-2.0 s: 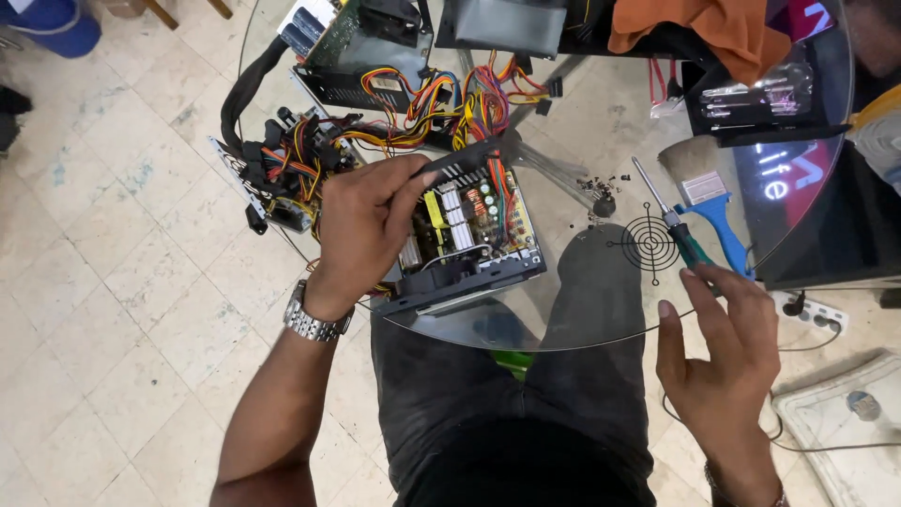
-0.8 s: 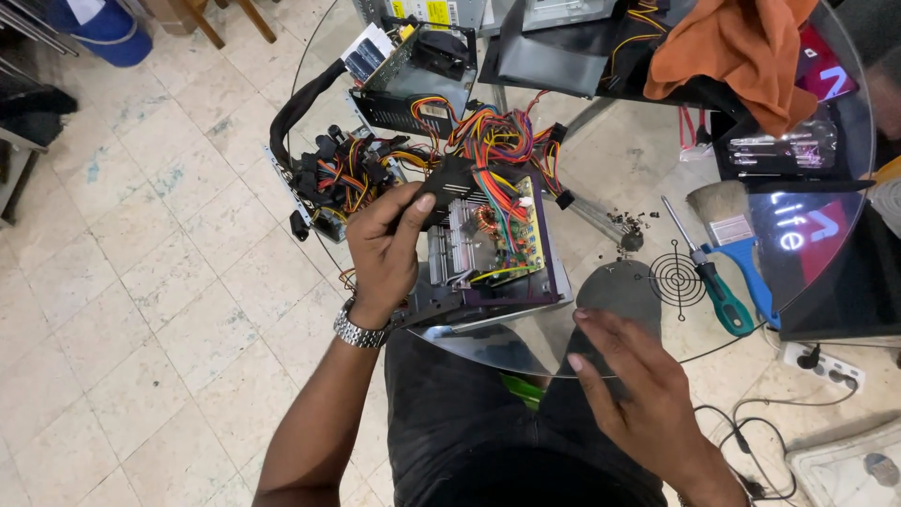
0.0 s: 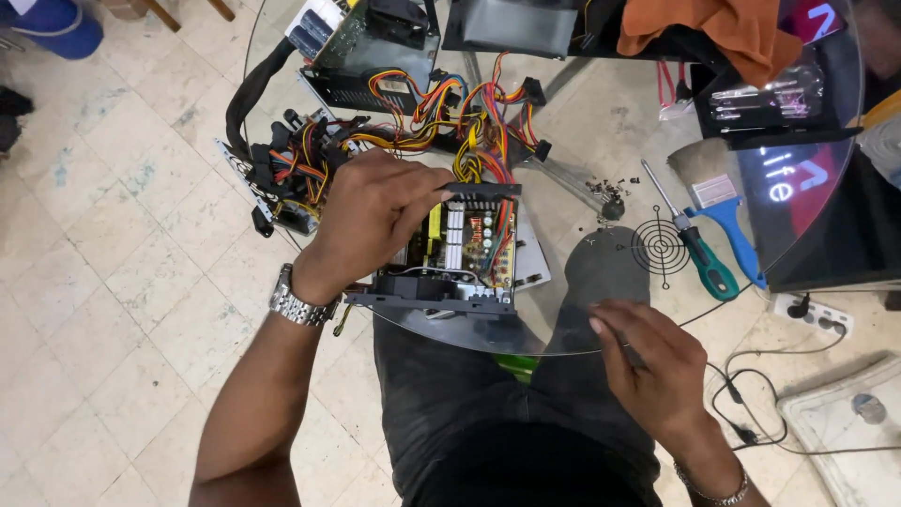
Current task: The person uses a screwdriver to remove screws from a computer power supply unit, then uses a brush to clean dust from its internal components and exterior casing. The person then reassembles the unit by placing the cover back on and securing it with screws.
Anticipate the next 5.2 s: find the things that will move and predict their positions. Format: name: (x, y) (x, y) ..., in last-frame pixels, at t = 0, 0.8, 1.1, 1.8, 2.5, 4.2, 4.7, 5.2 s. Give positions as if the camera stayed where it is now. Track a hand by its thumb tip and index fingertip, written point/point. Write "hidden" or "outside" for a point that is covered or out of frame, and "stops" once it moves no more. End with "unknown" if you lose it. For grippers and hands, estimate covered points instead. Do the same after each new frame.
open black power supply unit with red fan: (443, 249) (435, 249) (441, 262) (444, 269) (432, 252) (412, 251) (413, 249) (359, 217)
blue-handled paintbrush: (718, 204) (718, 204) (718, 204) (718, 204) (718, 204) (493, 260) (475, 212) (508, 241)
left hand: (449, 192)/(452, 180) (424, 348)/(386, 240) (395, 307)/(367, 232) (371, 335)/(337, 271) (406, 293)/(364, 189) (386, 331)/(346, 200) (398, 332)/(361, 205) (409, 288)/(250, 153)
right hand: (597, 326)/(595, 313) (571, 337)/(585, 318) (520, 307)/(511, 295) (530, 313)/(537, 314) (696, 278)/(729, 245) (441, 281)/(449, 240) (410, 254)/(399, 199) (404, 283)/(403, 210)

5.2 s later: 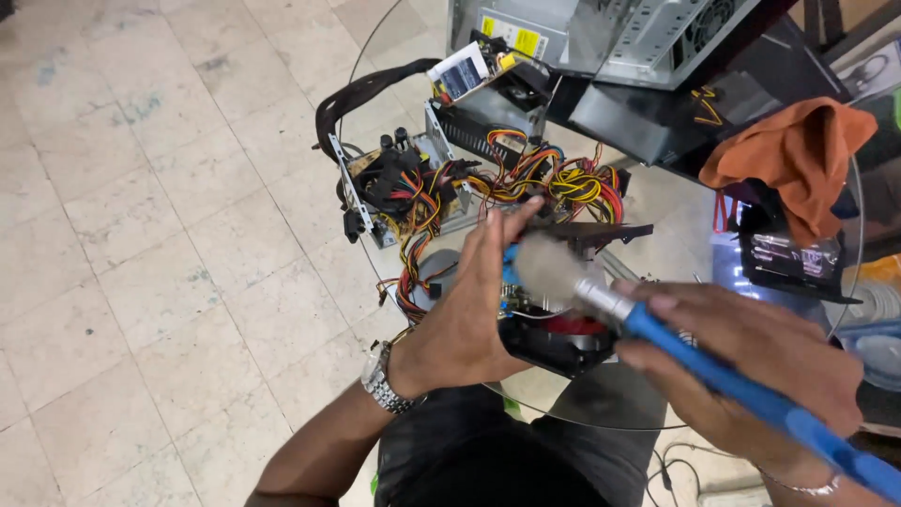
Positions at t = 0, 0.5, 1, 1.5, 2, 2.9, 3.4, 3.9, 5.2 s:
open black power supply unit with red fan: (563, 293) (600, 294) (592, 287) (587, 287) (575, 295) (564, 290) (573, 306) (568, 307) (581, 310)
blue-handled paintbrush: (690, 352) (672, 347) (632, 359) (653, 397) (678, 341) (663, 291) (671, 321) (645, 335) (677, 407)
left hand: (568, 359)/(496, 213) (600, 346)/(532, 238) (594, 336)/(534, 260) (601, 362)/(528, 260) (577, 354)/(507, 250) (555, 349)/(482, 243) (557, 387)/(509, 277) (553, 365)/(507, 283) (526, 364)/(534, 321)
right hand: (602, 366)/(627, 307) (601, 324)/(601, 315) (594, 330)/(603, 320) (604, 386)/(614, 340) (624, 325)/(641, 284) (617, 291)/(638, 260) (614, 315)/(618, 301) (601, 323)/(607, 318) (635, 415)/(625, 366)

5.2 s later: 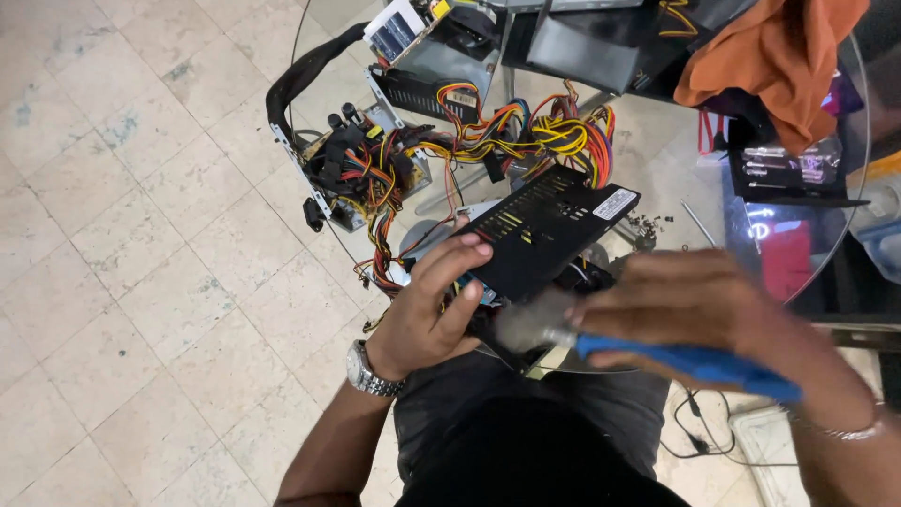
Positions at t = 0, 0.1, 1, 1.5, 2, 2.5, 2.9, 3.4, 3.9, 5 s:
open black power supply unit with red fan: (532, 268) (535, 270) (502, 256) (497, 253) (481, 258) (480, 258) (481, 271) (480, 274) (484, 265) (468, 246)
blue-handled paintbrush: (641, 352) (698, 306) (647, 230) (611, 251) (643, 247) (646, 243) (702, 203) (648, 109) (573, 66) (650, 230)
left hand: (489, 330)/(479, 287) (490, 336)/(474, 286) (478, 337)/(412, 222) (483, 332)/(408, 214) (482, 325)/(396, 214) (474, 327)/(469, 264) (448, 315)/(461, 281) (442, 312)/(462, 277) (445, 302)/(467, 269) (431, 296)/(426, 268)
right hand: (594, 367)/(575, 319) (629, 343)/(617, 290) (598, 243)/(599, 225) (585, 246)/(588, 226) (610, 241)/(601, 237) (619, 228)/(614, 234) (660, 190)/(654, 192) (612, 123)/(616, 120) (545, 95)/(579, 104) (632, 234)/(623, 208)

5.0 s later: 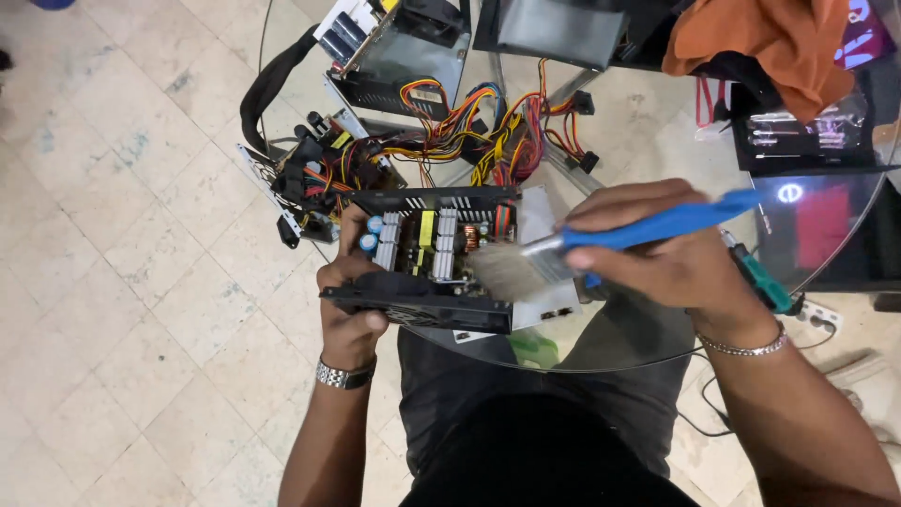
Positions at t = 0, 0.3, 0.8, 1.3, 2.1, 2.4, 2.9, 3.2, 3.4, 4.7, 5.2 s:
open black power supply unit with red fan: (429, 258) (414, 261) (436, 325) (451, 334) (462, 341) (461, 339) (473, 340) (472, 339) (469, 334) (438, 206) (440, 210)
blue-handled paintbrush: (608, 237) (607, 319) (619, 324) (651, 345) (622, 342) (681, 354) (684, 385) (635, 393) (629, 397) (538, 368) (548, 361)
left hand: (390, 316)/(390, 283) (377, 330)/(372, 294) (407, 380)/(411, 358) (431, 383)/(437, 371) (436, 414)/(454, 394) (454, 403)/(451, 394) (460, 406)/(468, 390) (465, 425)/(480, 386) (471, 426)/(492, 382) (394, 262)/(371, 228) (390, 272)/(371, 229)
right hand: (589, 242)/(579, 213) (554, 307)/(549, 287) (564, 335)/(562, 309) (572, 323)/(578, 301) (571, 370)/(555, 334) (617, 371)/(606, 332) (614, 381)/(621, 343) (559, 369)/(572, 337) (549, 350)/(563, 329) (521, 351)/(543, 308) (531, 337)/(548, 310)

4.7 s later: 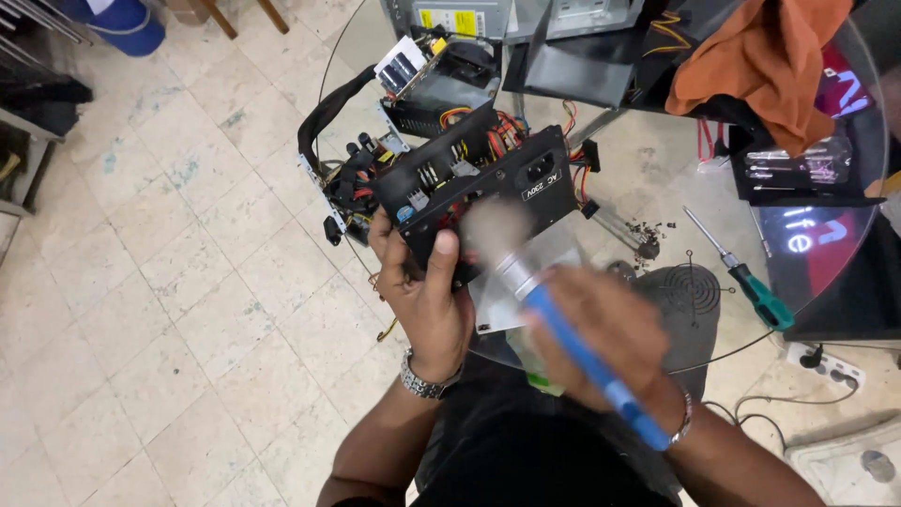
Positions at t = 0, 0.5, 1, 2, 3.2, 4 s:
open black power supply unit with red fan: (476, 190) (476, 197) (480, 186) (454, 168) (446, 146) (459, 163)
blue-handled paintbrush: (556, 317) (565, 316) (568, 298) (598, 243) (561, 271) (659, 225)
left hand: (438, 233)/(419, 208) (433, 243)/(417, 213) (393, 200)/(438, 173) (383, 189)/(450, 188) (369, 158)/(418, 156) (379, 177)/(449, 177)
right hand: (542, 302)/(561, 266) (550, 294)/(565, 274) (543, 291)/(557, 265) (551, 259)/(556, 247) (543, 284)/(542, 267) (597, 234)/(604, 225)

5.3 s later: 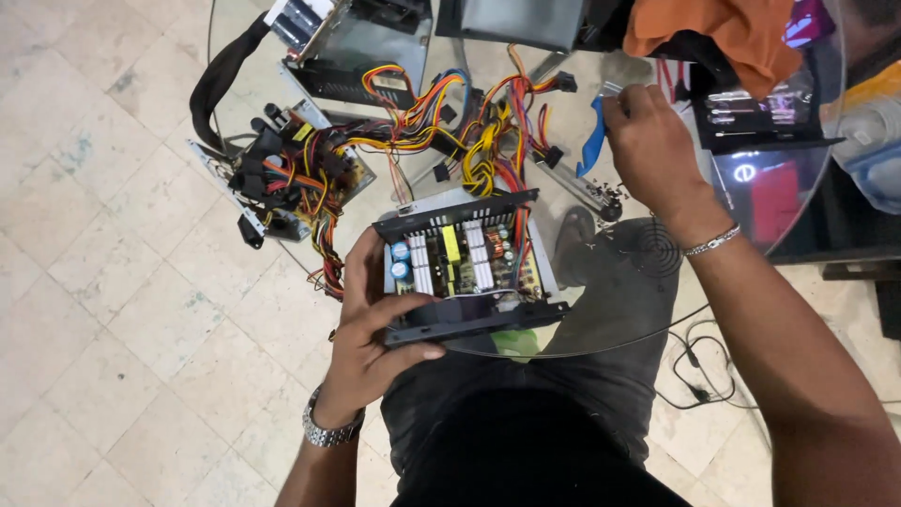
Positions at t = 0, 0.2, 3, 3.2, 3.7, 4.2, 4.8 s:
open black power supply unit with red fan: (462, 268) (462, 271) (492, 282) stops
black metal power supply cover: (514, 21) (514, 21) (684, 422) (676, 443) (657, 423) outside (654, 420)
left hand: (441, 346)/(435, 301) (452, 349)/(450, 308) (620, 484)/(633, 370) outside/(631, 411) outside/(587, 404) outside/(593, 413) (554, 504)/(531, 289)
right hand: (631, 124)/(617, 114) (604, 114)/(608, 106) (878, 361)/(869, 326) (876, 322)/(866, 288) (811, 292)/(801, 257) (806, 415)/(786, 337) (746, 453)/(779, 266)

